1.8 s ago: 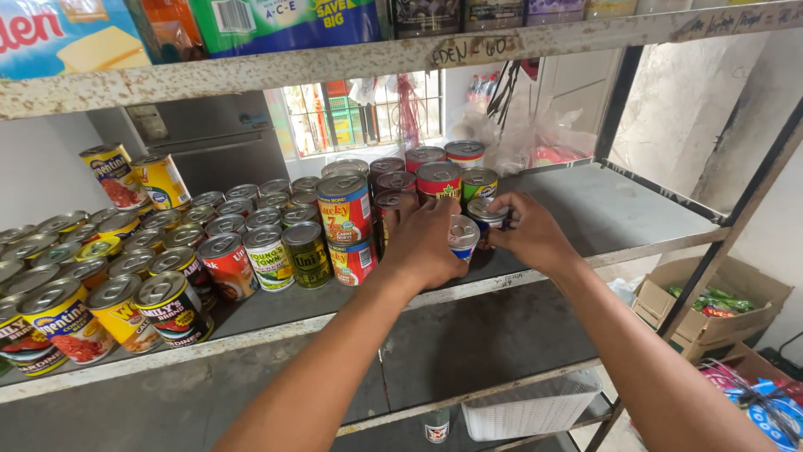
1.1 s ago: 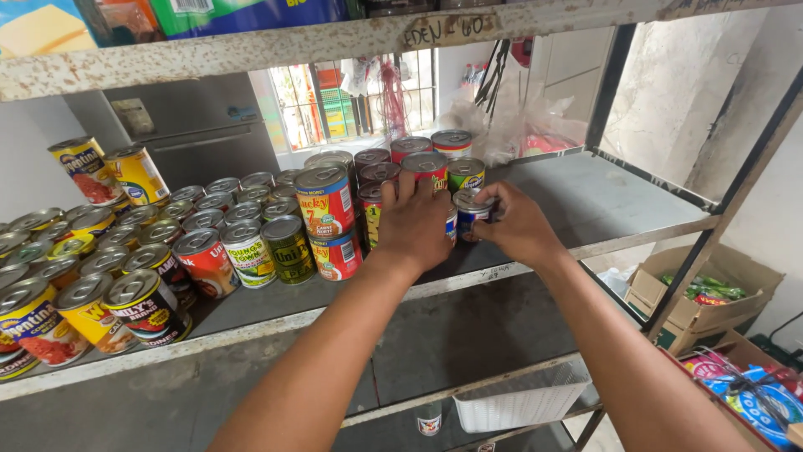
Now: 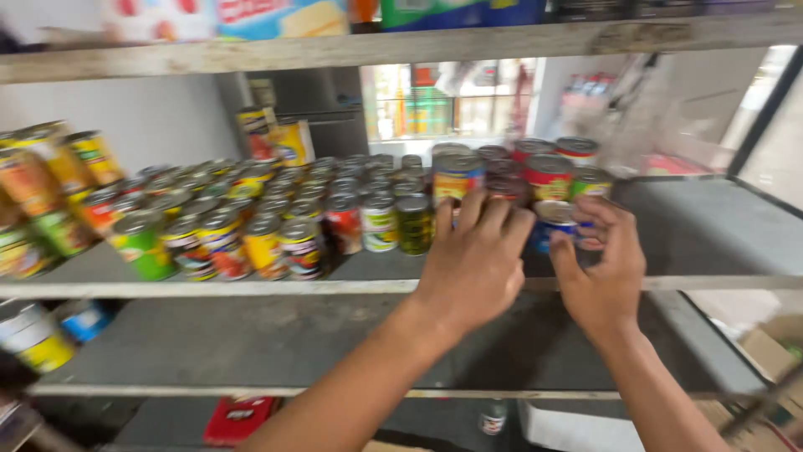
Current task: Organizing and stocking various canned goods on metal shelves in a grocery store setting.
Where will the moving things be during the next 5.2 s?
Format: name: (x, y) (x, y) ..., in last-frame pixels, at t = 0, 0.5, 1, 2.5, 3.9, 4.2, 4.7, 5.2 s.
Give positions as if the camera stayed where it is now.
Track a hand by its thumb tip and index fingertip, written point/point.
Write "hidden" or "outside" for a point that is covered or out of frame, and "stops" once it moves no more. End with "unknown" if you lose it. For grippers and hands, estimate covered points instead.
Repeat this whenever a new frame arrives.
light blue Doreen milk can: hidden outside outside outside outside outside outside (89, 433)
left hand: (513, 264)/(523, 222) outside unknown
right hand: (556, 234)/(580, 202) outside unknown

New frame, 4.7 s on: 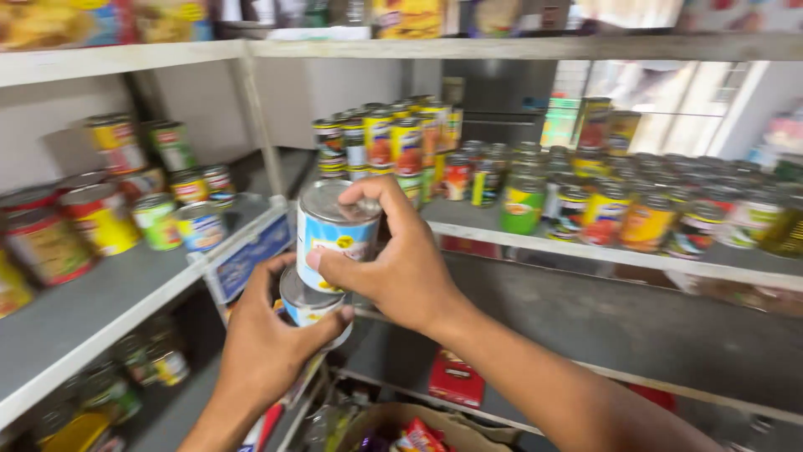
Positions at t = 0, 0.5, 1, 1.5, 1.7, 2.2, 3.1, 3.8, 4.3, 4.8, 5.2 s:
light blue Doreen milk can: (336, 236) outside outside outside outside outside outside outside outside outside hidden
light blue Doreen milk can: (314, 305) (626, 324) outside outside outside outside outside outside outside outside hidden
left hand: (346, 314)/(298, 260) (641, 360)/(590, 290) outside outside outside outside outside outside outside outside outside
right hand: (315, 259)/(343, 203) (782, 340)/outside outside outside outside outside outside outside outside outside outside

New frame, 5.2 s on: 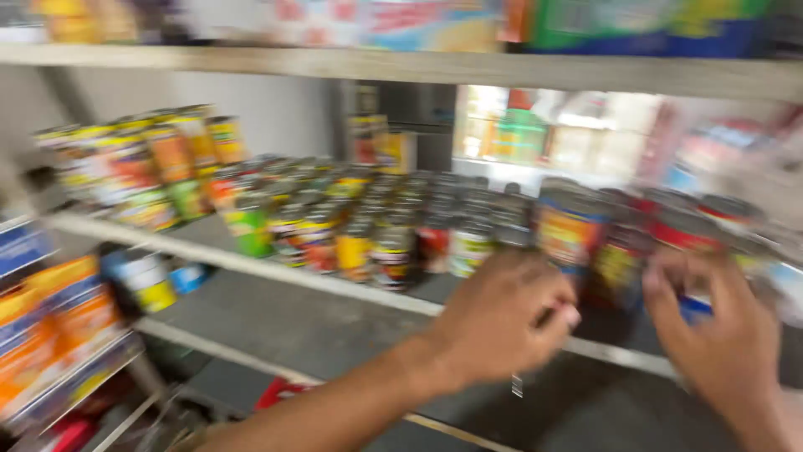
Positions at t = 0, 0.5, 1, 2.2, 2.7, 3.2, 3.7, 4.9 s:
left hand: (572, 318)/(562, 303) outside outside outside outside outside outside outside
right hand: (657, 281)/(674, 270) (176, 370)/(175, 339) outside outside outside outside outside outside

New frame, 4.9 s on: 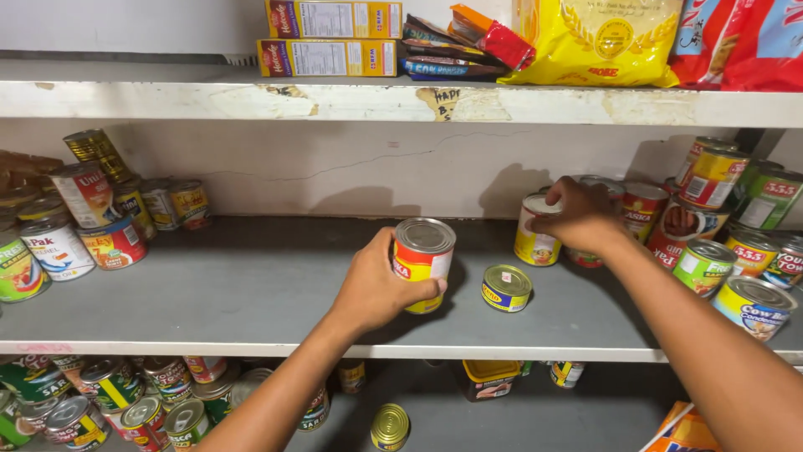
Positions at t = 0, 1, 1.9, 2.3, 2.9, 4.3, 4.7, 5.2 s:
red and yellow Alaska can: (422, 265) (419, 254) (504, 172) (494, 171) (496, 171) (484, 166) stops
red and yellow Alaska can: (540, 231) (479, 223) stops
yellow and green pull-tab can: hidden (562, 206) (562, 206) (562, 206) (562, 206) hidden (537, 203) (534, 230)
left hand: (441, 287)/(416, 242) (440, 271)/(419, 233) (488, 198)/(473, 170) (475, 244)/(476, 203) (484, 259)/(491, 218) (468, 244)/(465, 212) (490, 245)/(490, 224) (529, 311)/(523, 269)
right hand: (531, 228)/(554, 203) (489, 228)/(498, 186) (493, 202)/(518, 167) (481, 193)/(512, 160) (480, 196)/(511, 172) (542, 211)/(553, 199) (534, 214)/(548, 191) (524, 231)/(547, 198)

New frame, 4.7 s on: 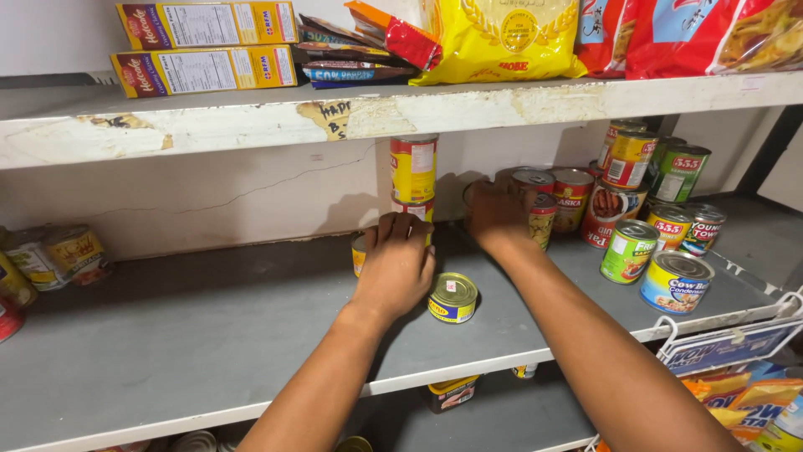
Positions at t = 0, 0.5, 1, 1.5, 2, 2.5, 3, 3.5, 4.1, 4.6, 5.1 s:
flat yellow and blue Reno tin: (452, 298) (459, 293) (433, 296) (433, 296) (433, 296) hidden hidden hidden hidden hidden hidden
small yellow Argentina can: (360, 255) (360, 255) (379, 244) (397, 234) (640, 357) hidden hidden hidden hidden hidden hidden
yellow and green pull-tab can: (474, 198) (473, 228) (475, 243) (511, 253) outside hidden hidden hidden hidden hidden hidden
left hand: (430, 251)/(428, 228) (476, 317)/(466, 272) (412, 249)/(396, 217) (411, 256)/(380, 216) (633, 369)/(603, 280) unknown
right hand: (473, 209)/(484, 184) (464, 230)/(482, 193) (460, 248)/(483, 220) (498, 254)/(524, 221) outside unknown

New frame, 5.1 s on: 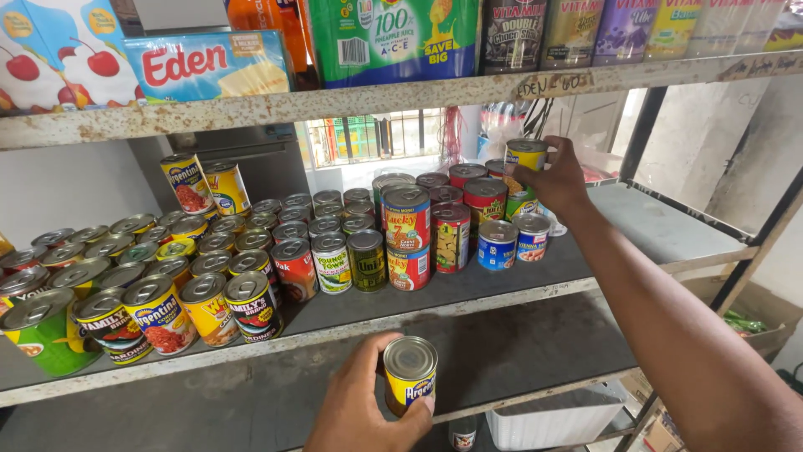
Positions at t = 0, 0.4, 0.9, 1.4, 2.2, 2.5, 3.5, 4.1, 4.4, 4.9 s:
small yellow Argentina can: (410, 374) (411, 378) (396, 388) (432, 378) (521, 218) (518, 214) (506, 205) (501, 219) (501, 219) hidden
left hand: (425, 399)/(400, 330) (426, 403)/(401, 334) (408, 410)/(384, 340) (446, 403)/(422, 336) (533, 234)/(504, 197) (525, 232)/(503, 192) (499, 221)/(493, 190) (496, 252)/(490, 218) (436, 347)/(427, 321) outside
right hand: (509, 171)/(548, 142) (523, 192)/(544, 161) (522, 224)/(538, 198) (496, 254)/(500, 237) (531, 249)/(551, 227) (527, 250)/(549, 226) (527, 248)/(550, 222) (528, 255)/(555, 217) (563, 244)/(575, 233) unknown

